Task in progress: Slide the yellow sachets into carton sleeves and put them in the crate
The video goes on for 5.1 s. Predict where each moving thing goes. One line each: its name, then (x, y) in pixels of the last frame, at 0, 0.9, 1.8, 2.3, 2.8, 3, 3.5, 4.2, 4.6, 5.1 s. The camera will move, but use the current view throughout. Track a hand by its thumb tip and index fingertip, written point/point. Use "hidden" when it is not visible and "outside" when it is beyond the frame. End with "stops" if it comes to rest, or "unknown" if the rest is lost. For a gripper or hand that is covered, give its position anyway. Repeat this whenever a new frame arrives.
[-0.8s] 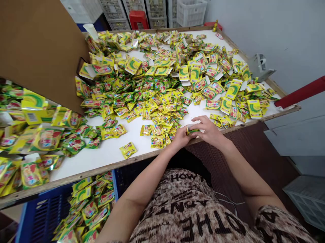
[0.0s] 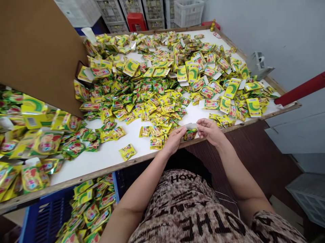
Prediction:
yellow carton sleeve: (190, 133) (188, 132) (171, 145) hidden hidden hidden hidden hidden hidden hidden
small green sachet: hidden hidden (184, 112) (195, 114) (174, 138) (177, 135) (187, 126) (195, 125) (200, 123) (185, 132)
yellow carton sleeve: (211, 104) (211, 104) (211, 104) (211, 104) (211, 104) (211, 104) (211, 104) (211, 104) (207, 107) (176, 129)
left hand: (188, 129)/(193, 126) (189, 128)/(190, 125) (170, 138)/(172, 133) unknown
right hand: (197, 127)/(197, 125) (192, 127)/(192, 124) (184, 112)/(187, 113) (190, 116)/(194, 114) (177, 137)/(179, 134) (179, 135)/(183, 132) (191, 122)/(193, 124) (194, 124)/(195, 120) (199, 124)/(200, 121) (183, 136)/(183, 131)

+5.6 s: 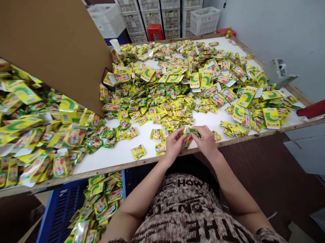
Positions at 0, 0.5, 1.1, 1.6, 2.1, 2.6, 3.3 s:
left hand: (187, 136)/(185, 129) (189, 141)/(187, 136) (191, 142)/(189, 136) (183, 139)/(188, 134) unknown
right hand: (191, 132)/(190, 130) (191, 133)/(187, 132) (185, 138)/(185, 139) (191, 140)/(187, 136) (189, 133)/(188, 129) (183, 134)/(182, 131) (186, 137)/(185, 135)

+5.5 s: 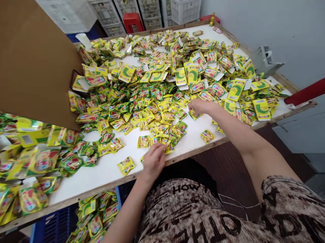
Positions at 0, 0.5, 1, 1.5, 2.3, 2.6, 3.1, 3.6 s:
small yellow-green sachet: (193, 113) (208, 108) (203, 125) (214, 118) (180, 140) hidden hidden hidden
yellow carton sleeve: (206, 97) (206, 97) (190, 115) (188, 115) (172, 152) (167, 161) (168, 163) (171, 158)
left hand: (161, 151)/(166, 147) (173, 149)/(178, 144) (188, 123)/(196, 117) (186, 119)/(188, 111) (188, 147)/(181, 143) (180, 151)/(179, 144) (175, 151)/(177, 143) (172, 144)/(173, 138)
right hand: (197, 116)/(190, 113) (205, 112)/(206, 104) (202, 128)/(199, 122) (210, 118)/(213, 113) (185, 139)/(178, 140) (172, 147)/(174, 149) (177, 149)/(178, 146) (176, 144)/(176, 140)

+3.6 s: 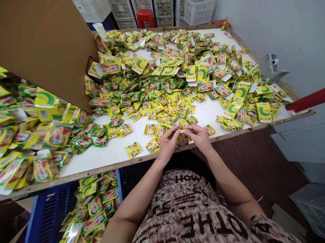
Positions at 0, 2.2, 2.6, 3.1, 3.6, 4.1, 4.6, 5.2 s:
small yellow-green sachet: hidden (192, 83) (191, 129) (190, 123) (186, 129) hidden hidden hidden
yellow carton sleeve: hidden (184, 125) (183, 127) (182, 136) stops
left hand: (180, 131)/(180, 127) (78, 145)/(74, 141) (180, 130)/(185, 124) (180, 132)/(181, 129) (181, 134)/(183, 131) (184, 137)/(184, 134) (185, 139)/(185, 132) (185, 139)/(185, 135)
right hand: (184, 131)/(183, 129) (192, 79)/(196, 79) (191, 127)/(191, 127) (187, 125)/(187, 121) (183, 130)/(182, 131) (186, 134)/(182, 134) (180, 134)/(181, 136) (179, 139)/(178, 139)

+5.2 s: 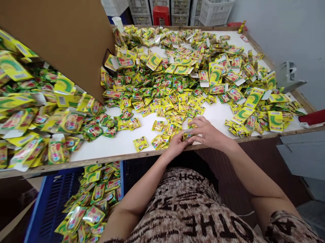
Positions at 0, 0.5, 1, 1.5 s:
left hand: (192, 140)/(192, 135) (189, 136)/(194, 133) (187, 131)/(187, 125) (186, 138)/(189, 131)
right hand: (186, 139)/(185, 138) (193, 136)/(193, 135) (190, 131)/(189, 129) (189, 134)/(188, 132)

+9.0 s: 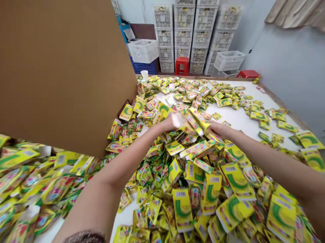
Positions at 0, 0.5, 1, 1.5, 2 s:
bunch of yellow carton sleeves: (188, 128) (177, 143) (179, 164) stops
bunch of yellow carton sleeves: hidden (186, 122) (186, 122) (170, 113) (170, 132)
right hand: (200, 125)/(194, 126) (203, 173)/(197, 158) (215, 120)/(216, 118) (185, 101)/(186, 100) (169, 121)/(167, 119)

